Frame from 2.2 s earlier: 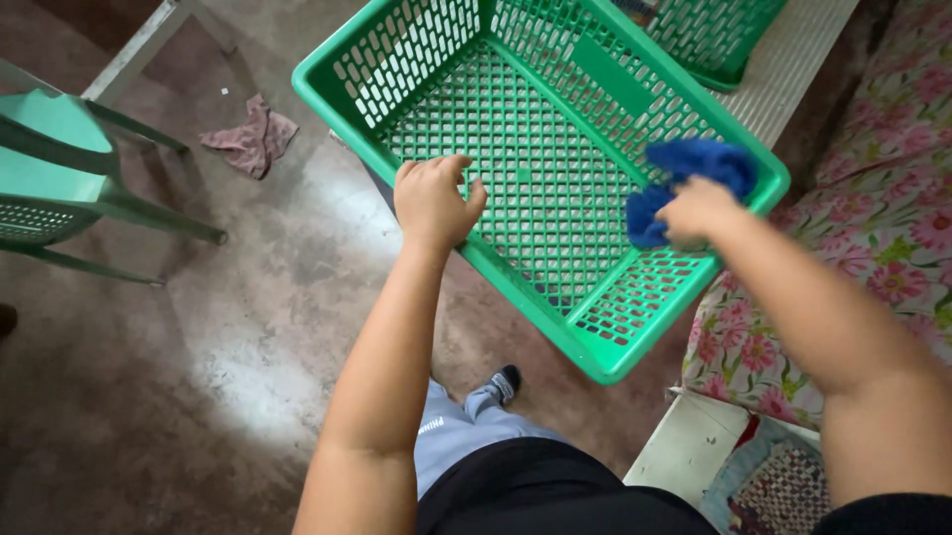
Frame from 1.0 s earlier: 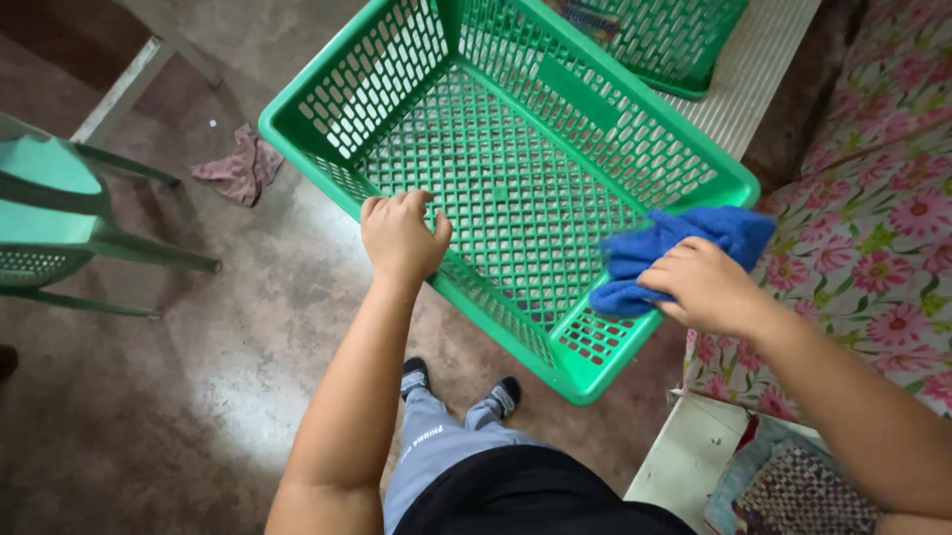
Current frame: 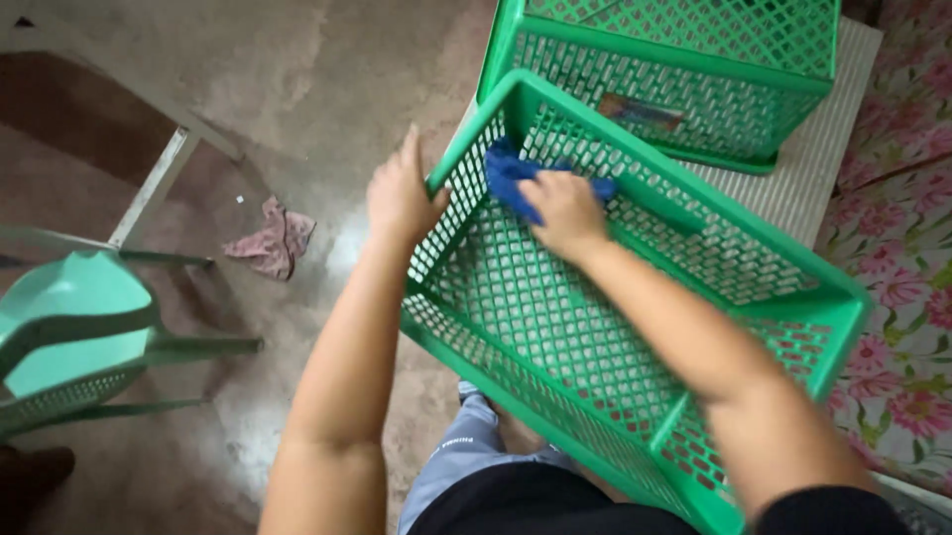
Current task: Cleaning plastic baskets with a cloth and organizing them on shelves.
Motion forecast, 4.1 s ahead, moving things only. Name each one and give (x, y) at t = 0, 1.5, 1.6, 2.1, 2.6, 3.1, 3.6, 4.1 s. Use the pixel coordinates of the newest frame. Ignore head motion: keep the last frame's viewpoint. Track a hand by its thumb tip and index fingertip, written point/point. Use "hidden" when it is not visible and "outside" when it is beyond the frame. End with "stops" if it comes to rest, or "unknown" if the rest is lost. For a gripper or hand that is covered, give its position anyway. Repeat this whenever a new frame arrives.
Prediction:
green plastic basket: (610, 305) (604, 305) (599, 312) (612, 319) (592, 310) (600, 306) (749, 202) (623, 208)
blue cloth: (533, 181) (735, 217) (682, 196) (539, 116) (819, 308) (802, 383) (878, 444) (846, 484)
left hand: (449, 195)/(420, 142) (459, 219)/(449, 184) (465, 200)/(452, 172) (477, 167)/(468, 150) (477, 165)/(462, 156) (489, 146)/(490, 128) (483, 64)/outside (430, 151)/(452, 49)
right hand: (538, 228)/(526, 190) (737, 203)/(753, 184) (675, 182)/(683, 154) (548, 137)/(552, 101) (854, 302)/(893, 312) (801, 381)/(838, 381) (889, 439)/outside (884, 503)/outside

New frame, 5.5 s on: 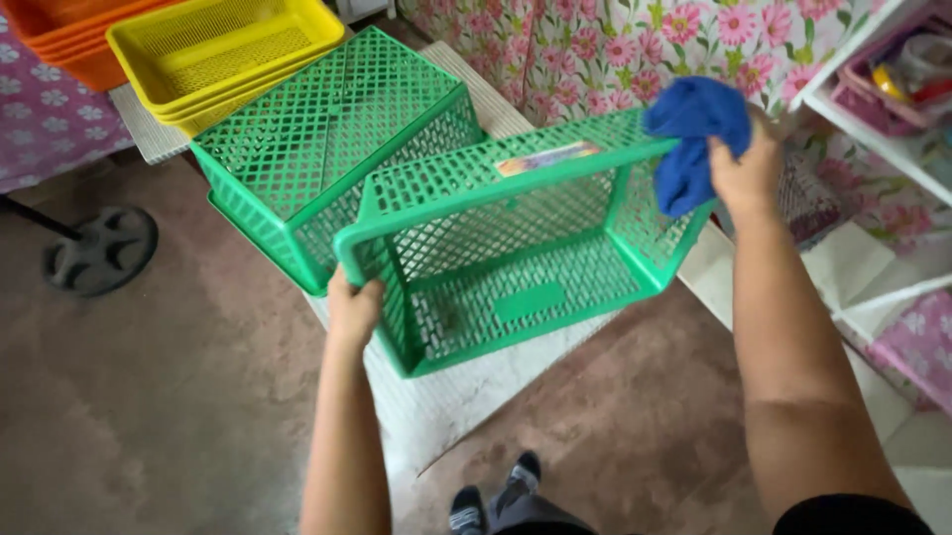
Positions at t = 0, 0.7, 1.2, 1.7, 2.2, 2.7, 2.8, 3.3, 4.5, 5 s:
green plastic basket: (521, 245) (551, 232) (611, 175) (569, 182) (565, 260) (539, 299) (550, 307) (490, 299) (514, 280) (511, 281)
blue cloth: (695, 137) (762, 157) (763, 192) (763, 228) (399, 248) (645, 356) (592, 356) (441, 335) (452, 227) (436, 259)
left hand: (375, 288)/(373, 268) (351, 214)/(357, 221) (379, 234)/(354, 214) (397, 218)/(368, 210) (357, 258)/(335, 239) (358, 341)/(346, 297) (363, 350)/(349, 310) (367, 282)/(330, 264) (361, 260)/(338, 243) (368, 259)/(344, 245)
right hand: (715, 137)/(748, 107) (796, 126)/(763, 111) unknown

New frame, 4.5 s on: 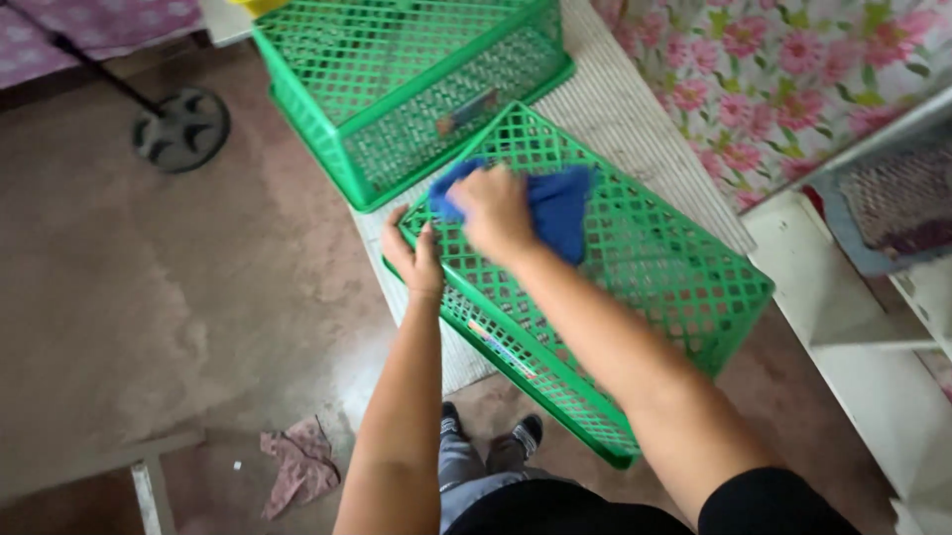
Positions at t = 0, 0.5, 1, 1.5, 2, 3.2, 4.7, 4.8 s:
green plastic basket: (588, 275) (583, 276) (589, 280) (542, 276) (548, 276) (542, 293) (535, 247) (537, 247)
blue cloth: (528, 205) (507, 247) (508, 231) (574, 165) (671, 335) (563, 388) (501, 142) (524, 165)
left hand: (426, 230)/(404, 208) (433, 229)/(410, 209) (421, 221)/(418, 220) (411, 244)/(424, 211) (503, 207)/(512, 159) (445, 230)/(446, 215) (488, 131)/(489, 92) (509, 139)/(513, 102)
right hand: (477, 217)/(461, 197) (508, 293)/(492, 273) (478, 243)/(460, 241) (582, 173)/(572, 148) (679, 313)/(696, 308) (533, 370)/(547, 376) (508, 248)/(542, 216) (500, 249)/(541, 216)

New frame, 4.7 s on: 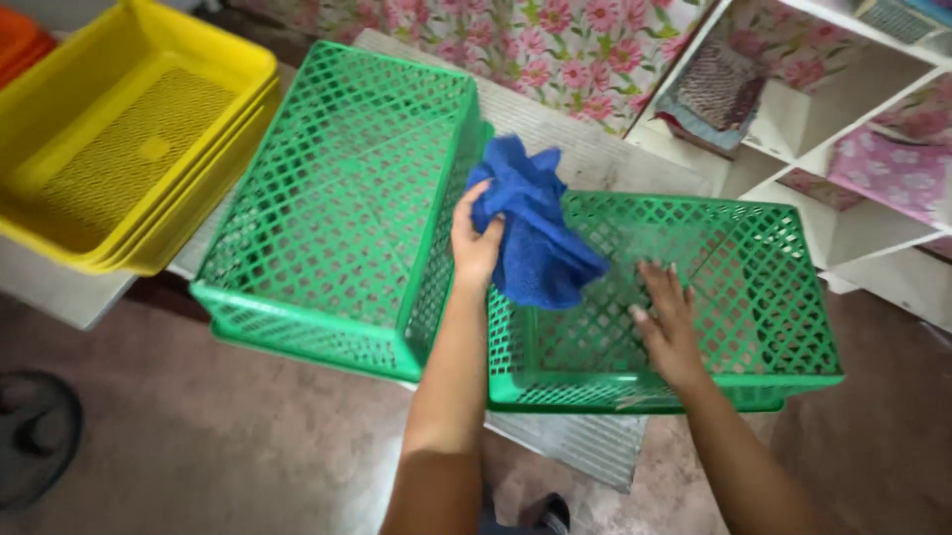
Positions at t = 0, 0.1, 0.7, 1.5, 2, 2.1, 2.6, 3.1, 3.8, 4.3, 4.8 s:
green plastic basket: (654, 300) (653, 299) (659, 297) (661, 344) (667, 336) (668, 329) (672, 314) (651, 297) (636, 312) (624, 315) (635, 306)
blue cloth: (528, 226) (537, 229) (528, 222) (558, 316) (559, 288) (565, 279) (692, 225) (686, 203) (552, 236) (650, 232) (699, 205)
left hand: (505, 222)/(491, 189) (508, 215)/(491, 182) (518, 191)/(504, 179) (555, 317)/(537, 267) (565, 258)/(557, 231) (572, 252)/(565, 226) (710, 194)/(706, 172) (711, 173)/(692, 182) (580, 215)/(570, 238) (670, 206)/(665, 179) (746, 193)/(736, 187)
right hand: (628, 315)/(637, 270) (616, 319)/(633, 270) (589, 330)/(609, 273) (640, 393)/(647, 333) (719, 346)/(763, 333) (744, 345)/(813, 348) (741, 309)/(814, 325) (719, 310)/(791, 330) (716, 319)/(791, 328) (703, 324)/(773, 325) (697, 314)/(769, 315)

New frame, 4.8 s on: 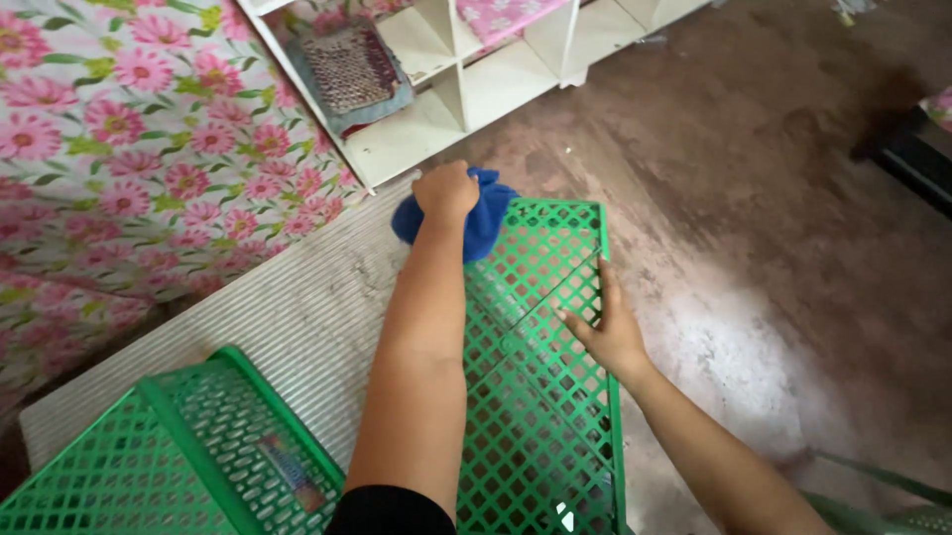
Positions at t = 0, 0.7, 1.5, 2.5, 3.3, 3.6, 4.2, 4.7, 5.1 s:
green plastic basket: (521, 364) (516, 371) (480, 392) (516, 352) (521, 348) (519, 344) (515, 344) (520, 320) (542, 316)
blue cloth: (461, 215) (571, 227) (632, 269) (457, 190) (513, 200) (569, 206) (600, 262) (632, 383) (641, 386)
left hand: (477, 175)/(466, 174) (613, 237)/(613, 220) (469, 348)/(416, 324) (491, 340)/(428, 315) (483, 335)/(425, 322) (481, 330)/(422, 316) (483, 321)/(425, 310) (488, 298)/(431, 293) (486, 362)/(444, 339)
right hand: (561, 315)/(599, 255) (581, 307)/(652, 264) (642, 263)/(655, 188) (441, 190)/(418, 172) (498, 223)/(484, 217) (546, 203)/(534, 203) (600, 250)/(613, 233) (635, 376)/(629, 356) (644, 369)/(644, 340)

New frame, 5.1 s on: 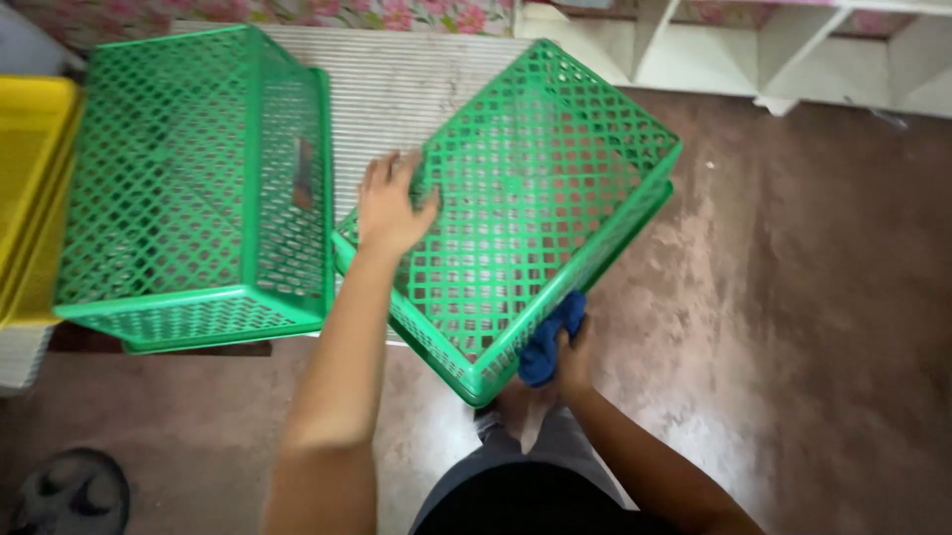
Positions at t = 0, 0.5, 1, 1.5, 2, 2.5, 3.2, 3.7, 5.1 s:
green plastic basket: (509, 215) (464, 175) (456, 174) (439, 172) (439, 172) (439, 172) (439, 172) (426, 148) (551, 127)
blue cloth: (549, 339) (562, 199) (545, 308) (489, 213) (423, 242) (335, 290) (385, 304) (382, 279) (470, 261)
left hand: (436, 206)/(418, 163) (440, 283)/(385, 231) (449, 296)/(377, 230) (447, 289)/(375, 232) (368, 249)/(341, 223) (273, 286)/(246, 276) (350, 285)/(304, 269) (323, 259)/(321, 252) (436, 191)/(424, 208)
right hand: (561, 328)/(583, 312) (569, 177)/(577, 171) (550, 288)/(560, 271) (488, 258)/(487, 225) (394, 290)/(366, 269) (390, 292)/(381, 257) (429, 255)/(427, 214) (518, 287)/(519, 269) (666, 236)/(659, 235)

